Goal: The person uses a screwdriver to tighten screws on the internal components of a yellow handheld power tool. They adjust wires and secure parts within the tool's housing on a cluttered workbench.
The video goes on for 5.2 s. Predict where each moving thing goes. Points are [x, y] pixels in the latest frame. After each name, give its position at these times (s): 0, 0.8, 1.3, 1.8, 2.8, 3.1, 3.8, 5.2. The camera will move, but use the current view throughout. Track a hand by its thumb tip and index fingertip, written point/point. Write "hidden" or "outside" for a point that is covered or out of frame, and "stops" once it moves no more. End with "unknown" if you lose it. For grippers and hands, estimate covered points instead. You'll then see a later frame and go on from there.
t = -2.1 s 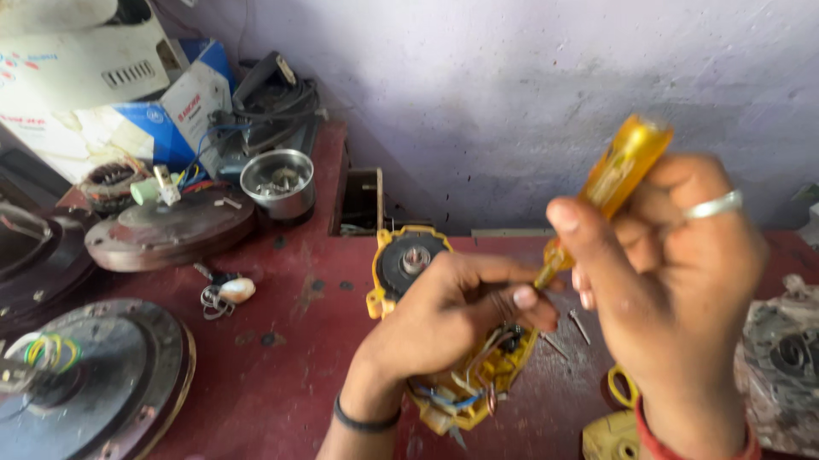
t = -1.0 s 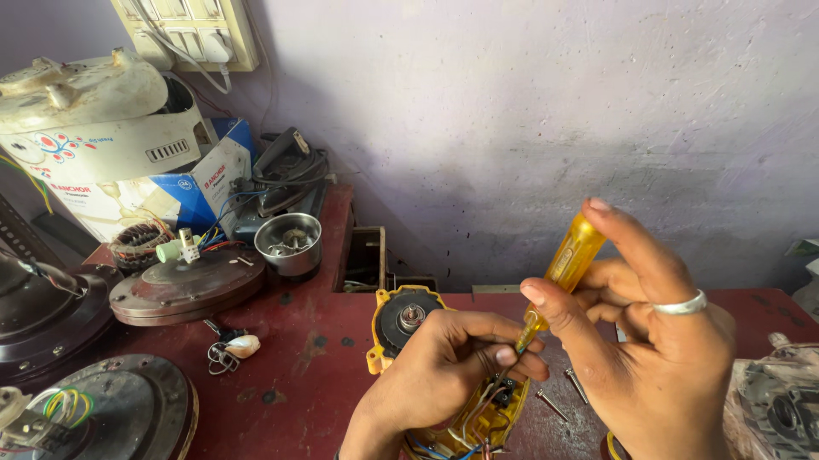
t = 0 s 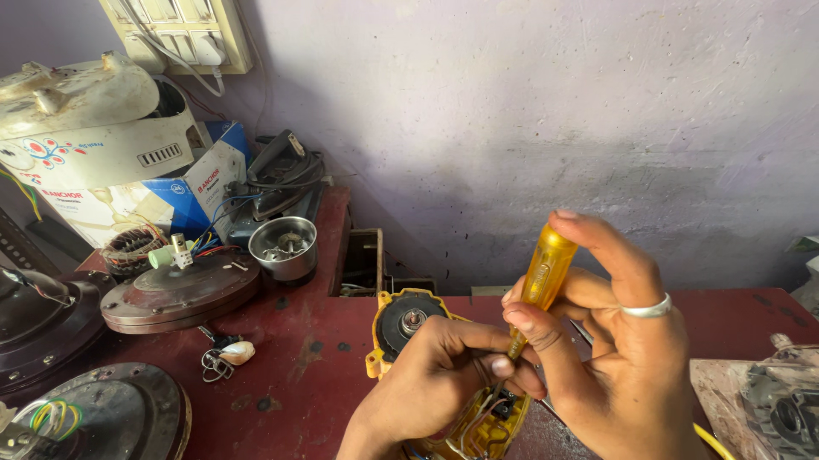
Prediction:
yellow-handled screwdriver: [532, 302] [535, 310] [545, 317] [517, 324] [523, 306] [532, 306] [516, 316] [531, 306]
left hand: [510, 364]/[540, 365] [468, 328]/[465, 288] [465, 340]/[449, 298] [466, 338]/[449, 296] [463, 339]/[476, 307] [498, 376]/[519, 354] [510, 382]/[520, 365] [522, 376]/[527, 360]
right hand: [519, 312]/[566, 218] [524, 308]/[583, 229] [534, 300]/[602, 237] [513, 326]/[538, 252] [528, 303]/[571, 226] [521, 296]/[603, 228] [525, 313]/[566, 232] [529, 310]/[561, 212]

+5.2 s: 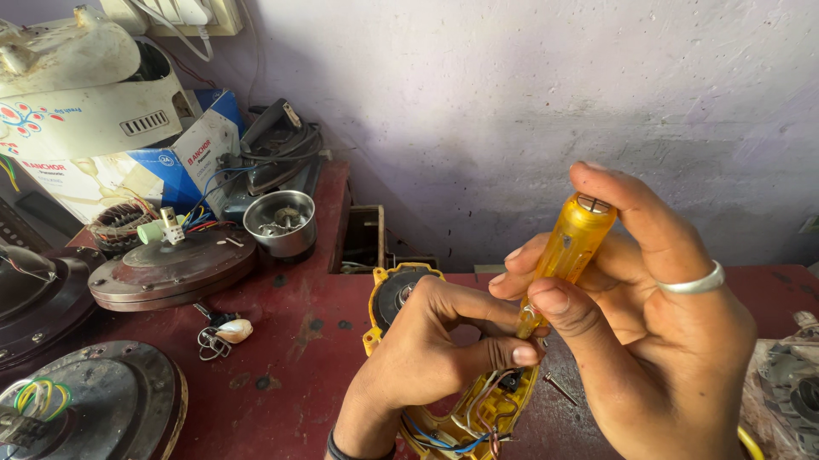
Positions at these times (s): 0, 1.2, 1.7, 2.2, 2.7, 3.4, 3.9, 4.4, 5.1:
yellow-handled screwdriver: [550, 279] [558, 271] [563, 270] [559, 267] [565, 269] [564, 272] [565, 273] [559, 267] [552, 270]
left hand: [533, 355]/[538, 338] [533, 347]/[551, 329] [528, 342]/[554, 336] [526, 340]/[546, 334] [524, 344]/[548, 333] [506, 344]/[550, 334] [507, 346]/[546, 334] [516, 344]/[548, 338] [520, 340]/[545, 339]
right hand: [548, 283]/[587, 172] [543, 275]/[584, 205] [541, 265]/[595, 215] [543, 272]/[579, 204] [539, 272]/[568, 202] [540, 282]/[571, 241] [547, 286]/[566, 221] [540, 281]/[557, 209] [539, 283]/[539, 237]

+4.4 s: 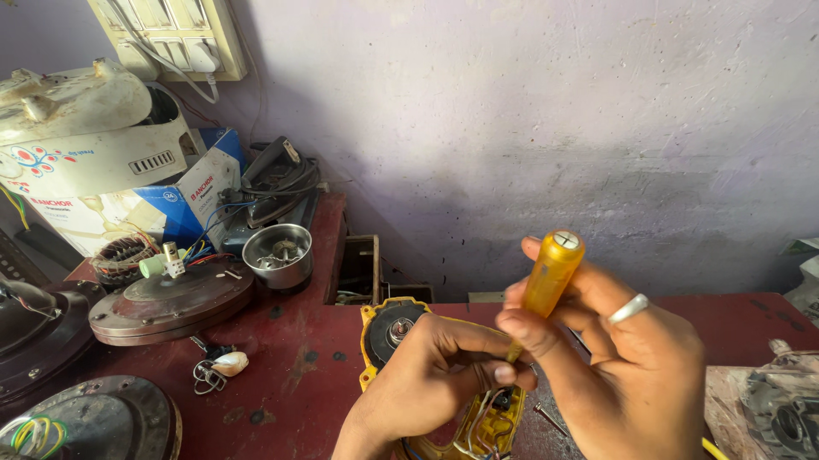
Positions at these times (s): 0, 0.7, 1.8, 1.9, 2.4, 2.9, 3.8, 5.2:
right hand: [520, 316]/[533, 249] [519, 318]/[518, 275] [524, 311]/[535, 261] [534, 311]/[533, 263] [513, 311]/[529, 257] [508, 316]/[526, 258] [519, 314]/[525, 265] [534, 313]/[528, 249]

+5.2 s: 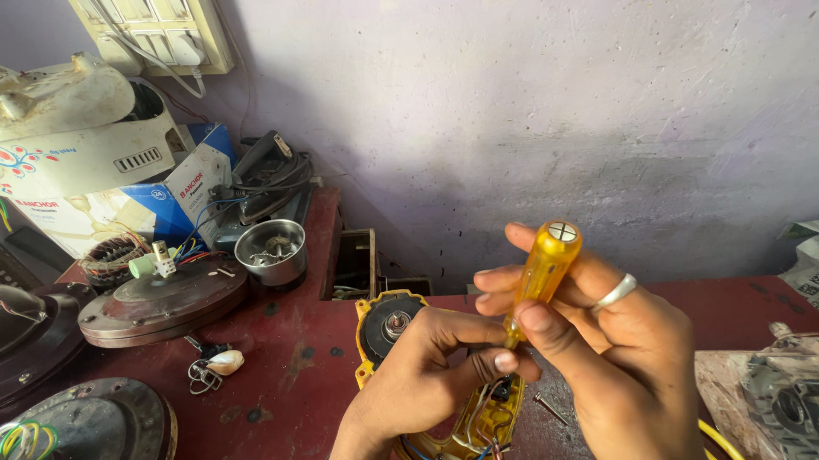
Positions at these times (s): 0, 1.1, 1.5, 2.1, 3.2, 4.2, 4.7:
yellow-handled screwdriver: [532, 293] [547, 286] [564, 294] [563, 278] [552, 270] [502, 258] [479, 246]
left hand: [514, 359]/[529, 365] [520, 368]/[522, 349] [521, 366]/[530, 350] [528, 362]/[516, 342] [524, 343]/[523, 317] [513, 324]/[512, 308] [500, 306]/[501, 304]
right hand: [531, 301]/[524, 236] [552, 297]/[559, 222] [546, 299]/[576, 204] [544, 280]/[566, 209] [542, 279]/[549, 210] [531, 369]/[526, 354] [506, 380]/[505, 374]

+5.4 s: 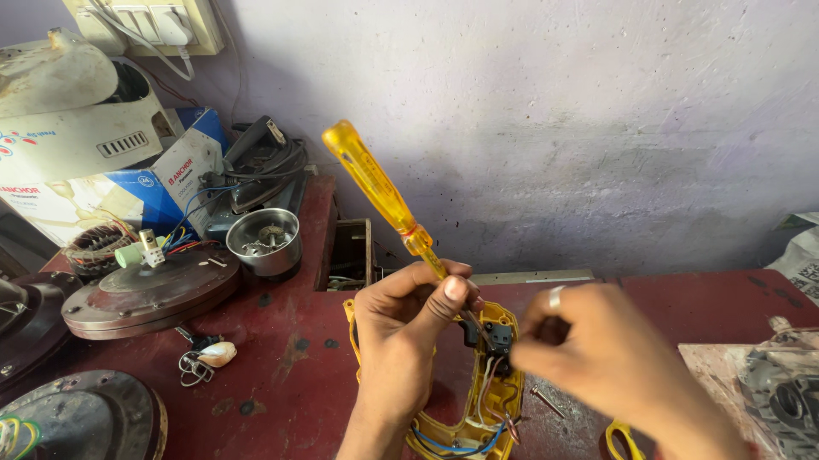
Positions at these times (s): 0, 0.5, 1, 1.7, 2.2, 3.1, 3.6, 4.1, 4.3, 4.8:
yellow-handled screwdriver: [406, 226] [399, 229] [430, 227] [740, 214] [730, 217] [669, 225] [662, 226] [659, 230] [648, 232] [516, 349]
white switch wires: [485, 383] [485, 383] [485, 383] [490, 385] [491, 374] [489, 373] [495, 367] [491, 377] stops
left hand: [460, 280]/[467, 272] [449, 281]/[457, 274] [478, 285]/[482, 276] [493, 356]/[477, 354] [479, 400]/[456, 395] [474, 409]/[448, 403] [480, 405]/[464, 404] [487, 418]/[451, 406] [483, 417]/[453, 405] [496, 412]/[472, 403]
right hand: [518, 352]/[530, 353] [530, 366]/[544, 364] [545, 317]/[546, 317] [716, 231]/[702, 230] [700, 232]/[677, 241] [646, 245]/[626, 243] [639, 251]/[620, 242] [636, 253]/[621, 238] [624, 256]/[613, 239] [501, 374]/[514, 361]

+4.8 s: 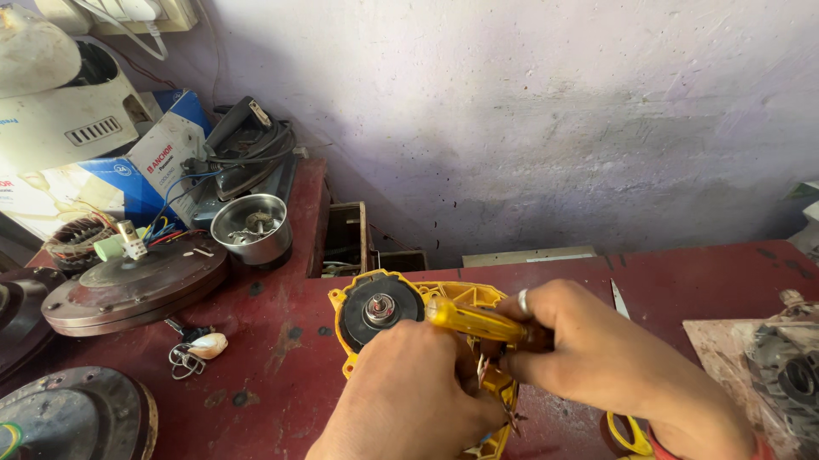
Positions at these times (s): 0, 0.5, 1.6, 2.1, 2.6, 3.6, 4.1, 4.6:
yellow-handled screwdriver: [514, 332] [498, 355] [552, 307] [544, 307] [596, 289] [552, 327] [536, 327] [605, 291]
white switch wires: [482, 369] hidden [476, 355] [471, 382] stops
left hand: [493, 401]/[467, 392] [467, 393]/[462, 370] [470, 369]/[471, 372] [488, 343]/[489, 353] [490, 340]/[495, 348] [484, 337]/[487, 342] [484, 338]/[486, 346] [487, 330]/[497, 334]
right hand: [499, 359]/[513, 344] [483, 400]/[480, 381] [513, 339]/[500, 308] [518, 328]/[496, 313] [536, 310]/[532, 296] [504, 338]/[503, 333] [510, 333]/[496, 329] [529, 294]/[517, 289]

